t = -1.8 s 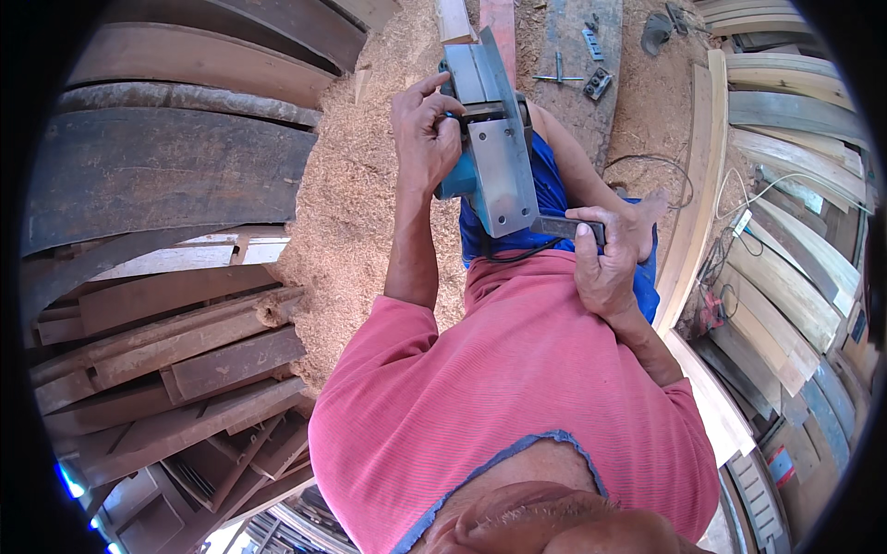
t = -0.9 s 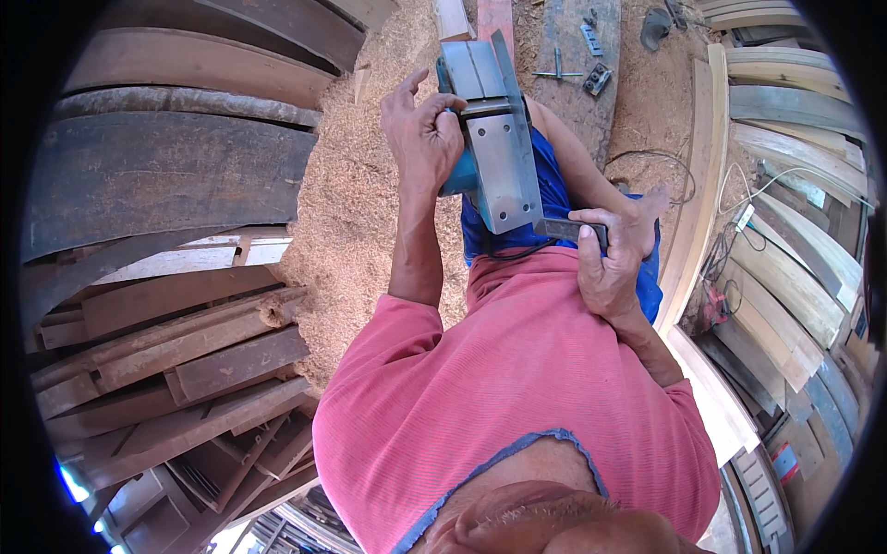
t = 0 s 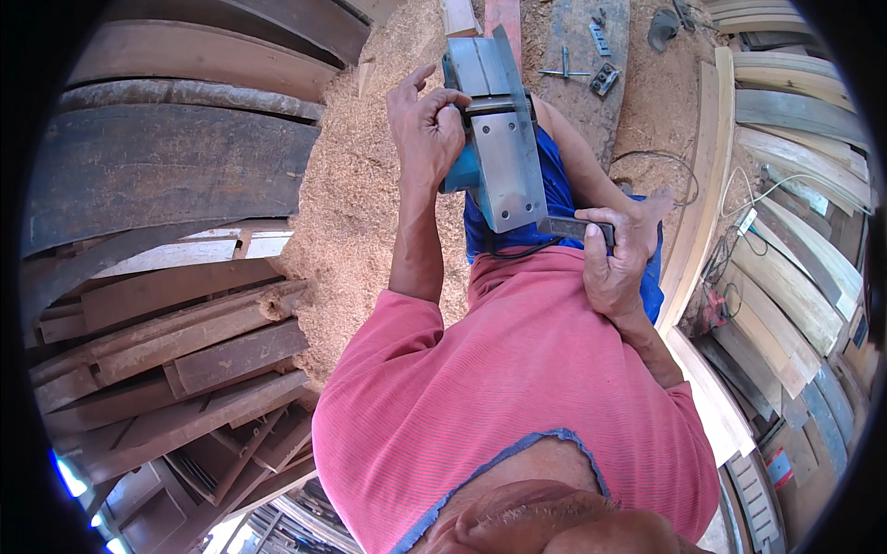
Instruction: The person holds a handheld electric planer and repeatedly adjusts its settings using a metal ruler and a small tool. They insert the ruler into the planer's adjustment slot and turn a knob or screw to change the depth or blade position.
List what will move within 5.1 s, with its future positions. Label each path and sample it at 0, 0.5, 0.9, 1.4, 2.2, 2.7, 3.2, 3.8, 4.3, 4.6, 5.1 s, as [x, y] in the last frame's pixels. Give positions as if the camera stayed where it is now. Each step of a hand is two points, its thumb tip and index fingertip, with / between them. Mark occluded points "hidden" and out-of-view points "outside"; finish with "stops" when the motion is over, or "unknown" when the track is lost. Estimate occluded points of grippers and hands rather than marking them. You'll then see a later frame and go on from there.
metal try square ruler with black handle: [531, 147] [530, 146] [536, 141] [553, 130] [582, 159] [572, 166] [551, 84] [539, 70] stops
metal T-handle socket wrench: [564, 72] [564, 72] [564, 72] [564, 72] [564, 72] [564, 72] [564, 72] [576, 55] [562, 74] [526, 98] [509, 98]
left hand: [440, 114]/[463, 98] [457, 116]/[473, 109] [447, 113]/[463, 96] [459, 101]/[444, 80] [428, 86]/[429, 78] [434, 88]/[431, 79] [466, 121]/[433, 82] [463, 118]/[435, 82] [467, 115]/[439, 80] stops
right hand: [593, 226]/[590, 213] [591, 227]/[589, 214] [617, 208]/[611, 194] [615, 189]/[611, 180] [562, 187]/[586, 186] [569, 197]/[588, 192] [578, 135]/[586, 126] [571, 77]/[570, 71] [576, 68]/[578, 75] [551, 102]/[549, 106] [539, 115]/[532, 100]

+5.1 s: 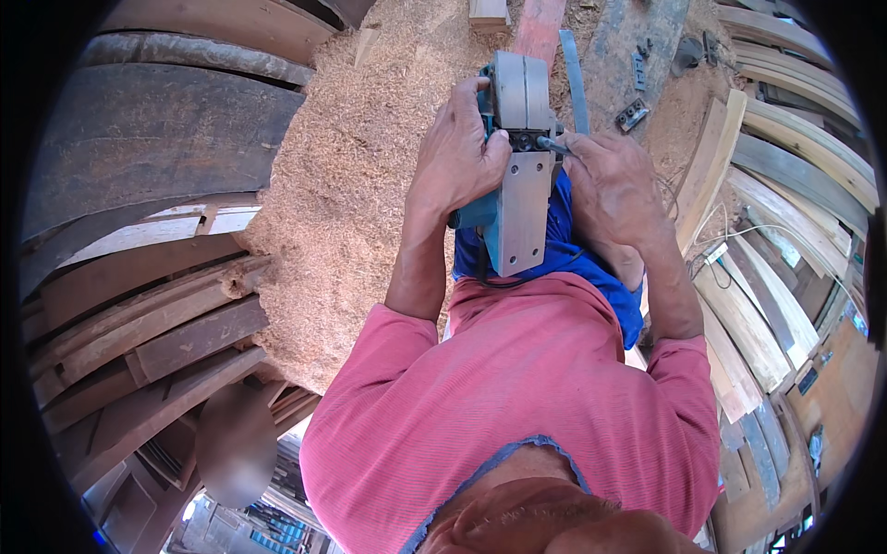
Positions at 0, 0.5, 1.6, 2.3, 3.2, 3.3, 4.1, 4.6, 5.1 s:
metal try square ruler with black handle: [578, 100] [578, 100] [606, 96] [588, 187] [590, 193] [592, 194] [622, 246] [621, 254] [673, 217]
metal T-handle socket wrench: [557, 145] [585, 122] [620, 71] stops
left hand: [497, 134]/[473, 78] [497, 137]/[472, 82] [487, 136]/[463, 84] [498, 130]/[475, 80] [496, 132]/[477, 87] [497, 133]/[478, 86] [479, 148]/[511, 117] [494, 153]/[521, 140] [466, 130]/[486, 108]
right hand: [573, 159]/[569, 138] [599, 119]/[589, 109] [607, 114]/[606, 93] [607, 211]/[597, 164] [606, 213]/[593, 171] [608, 212]/[596, 173] [610, 263]/[613, 241] [584, 299]/[588, 279] [693, 287]/[693, 270]

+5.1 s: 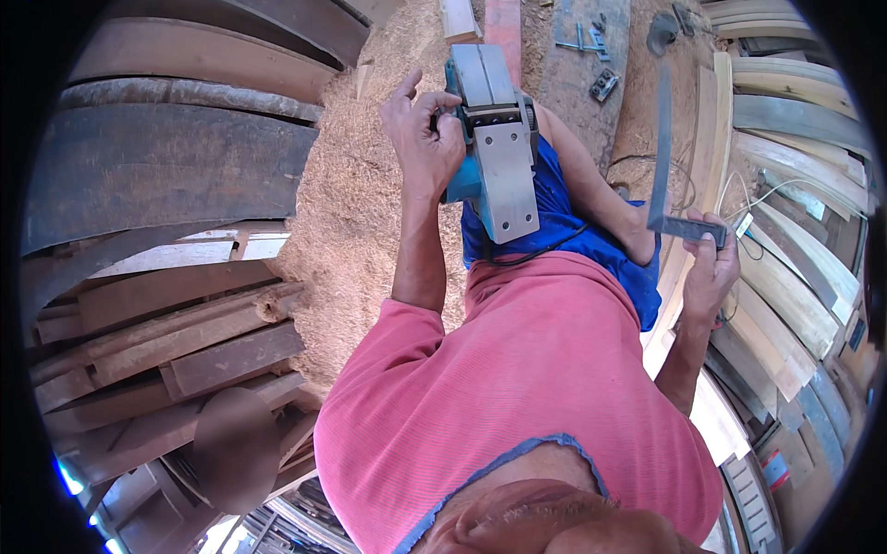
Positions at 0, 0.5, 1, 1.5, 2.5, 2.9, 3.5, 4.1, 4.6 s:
metal try square ruler with black handle: [663, 163] [537, 148] [526, 148] [526, 147] [530, 148] [529, 149] [494, 156] [492, 156] [572, 78]
left hand: [443, 120]/[455, 97] [446, 123]/[463, 110] [448, 123]/[465, 111] [448, 125]/[471, 116] [452, 124]/[473, 115] [446, 117]/[467, 107] [451, 113]/[471, 103] [458, 116]/[471, 110] [463, 119]/[447, 82]
right hand: [703, 229]/[700, 213] [616, 220]/[612, 207] [591, 230]/[589, 216] [590, 231]/[587, 218] [592, 232]/[589, 218] [593, 232]/[591, 217] [567, 244]/[562, 228] [564, 244]/[559, 228] [631, 142]/[627, 132]

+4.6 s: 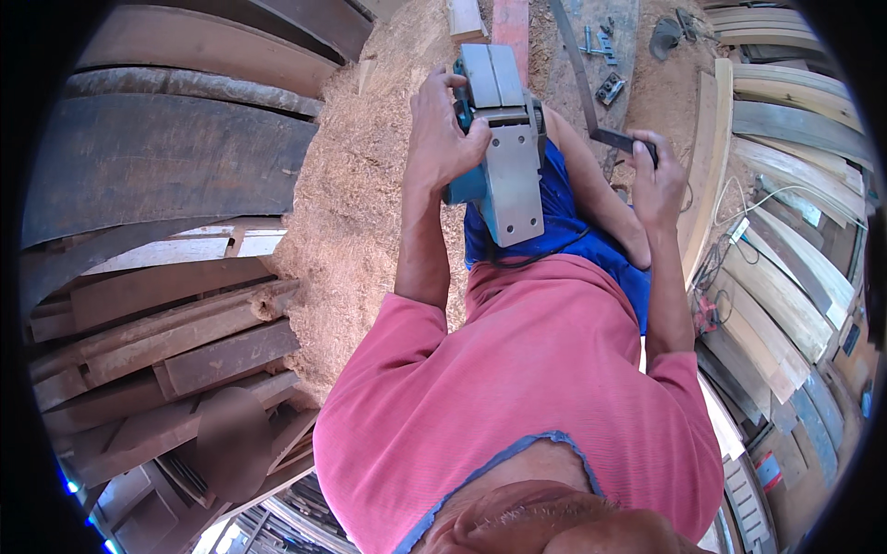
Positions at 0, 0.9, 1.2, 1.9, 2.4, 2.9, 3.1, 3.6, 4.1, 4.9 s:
metal try square ruler with black handle: [581, 80] [558, 81] stops
metal T-handle socket wrench: [588, 50] [588, 50] [595, 38] [556, 106] [544, 107] [543, 108] [541, 109] [545, 109] [539, 107] [537, 106]
left hand: [471, 118]/[457, 80] [457, 114]/[437, 83] [473, 128]/[440, 88] [462, 140]/[477, 118] [460, 138]/[481, 121] [441, 135]/[458, 111] [442, 135]/[462, 111] stops
right hand: [637, 147]/[633, 137] [598, 66]/[594, 53] [593, 55]/[590, 46] [570, 132]/[562, 111] [556, 136]/[544, 106] [557, 136]/[544, 106] [556, 134]/[545, 104] [555, 137]/[546, 110] [551, 135]/[540, 105] [548, 134]/[537, 107]

